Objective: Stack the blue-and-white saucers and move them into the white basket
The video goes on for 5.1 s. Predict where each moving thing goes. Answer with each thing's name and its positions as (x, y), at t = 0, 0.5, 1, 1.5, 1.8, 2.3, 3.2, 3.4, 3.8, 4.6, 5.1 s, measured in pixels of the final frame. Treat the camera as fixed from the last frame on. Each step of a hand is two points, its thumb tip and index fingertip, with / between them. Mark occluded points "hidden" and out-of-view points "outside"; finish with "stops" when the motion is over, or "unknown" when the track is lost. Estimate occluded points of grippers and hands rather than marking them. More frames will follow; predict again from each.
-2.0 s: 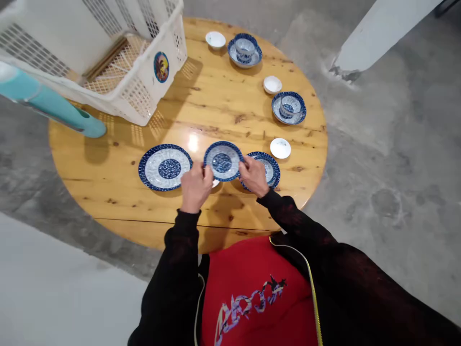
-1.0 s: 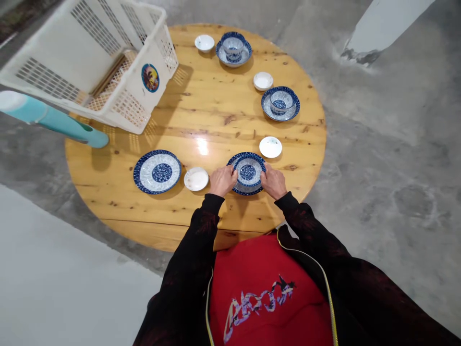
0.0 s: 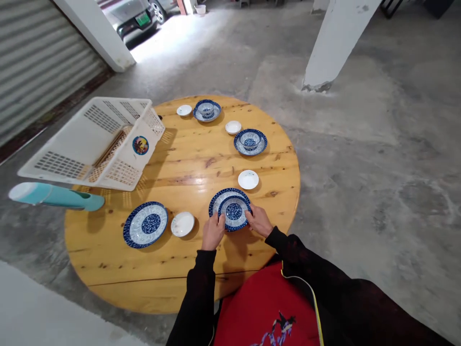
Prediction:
blue-and-white saucer: (235, 211) (266, 221) (277, 226) (337, 173) (340, 155) (298, 126) (247, 136) (247, 137) (247, 137) (251, 136) (262, 100)
left hand: (223, 214)/(225, 221) (254, 225)/(254, 234) (265, 229)/(268, 235) (329, 174)/(330, 179) (335, 155)/(337, 161) (295, 129)/(297, 135) (248, 141)/(249, 146) (247, 141)/(247, 147) (247, 140)/(242, 147) (247, 137)/(246, 143) (260, 100)/(255, 107)
right hand: (247, 211)/(247, 216) (278, 220)/(278, 225) (291, 224)/(291, 231) (347, 170)/(345, 176) (349, 151)/(349, 158) (304, 120)/(305, 126) (250, 129)/(247, 132) (248, 129)/(241, 131) (248, 129)/(240, 132) (252, 129)/(254, 131) (264, 94)/(264, 98)

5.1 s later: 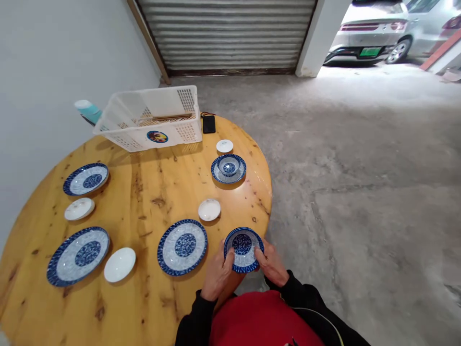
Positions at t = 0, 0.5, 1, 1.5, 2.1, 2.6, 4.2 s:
blue-and-white saucer: (243, 249) (303, 225) (281, 180) (244, 157) (229, 157) (228, 160) (235, 149)
right hand: (256, 247)/(252, 250) (315, 222)/(310, 226) (289, 175)/(290, 180) (252, 152)/(254, 155) (234, 149)/(233, 152) (233, 153)/(228, 154) (240, 144)/(231, 146)

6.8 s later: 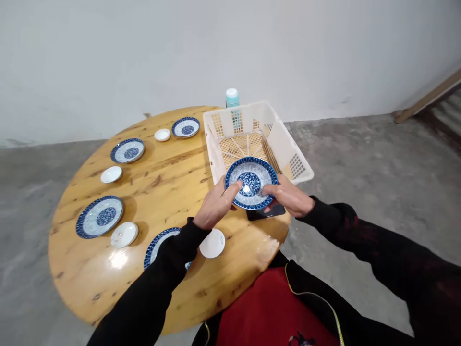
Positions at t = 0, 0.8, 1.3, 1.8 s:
blue-and-white saucer: (251, 183) (233, 132) (229, 133) (226, 133)
left hand: (241, 183)/(240, 183) (229, 134)/(229, 138) (226, 135)/(225, 137) (223, 133)/(222, 137)
right hand: (261, 195)/(255, 191) (239, 137)/(237, 135) (235, 139)/(234, 136) (231, 139)/(231, 136)

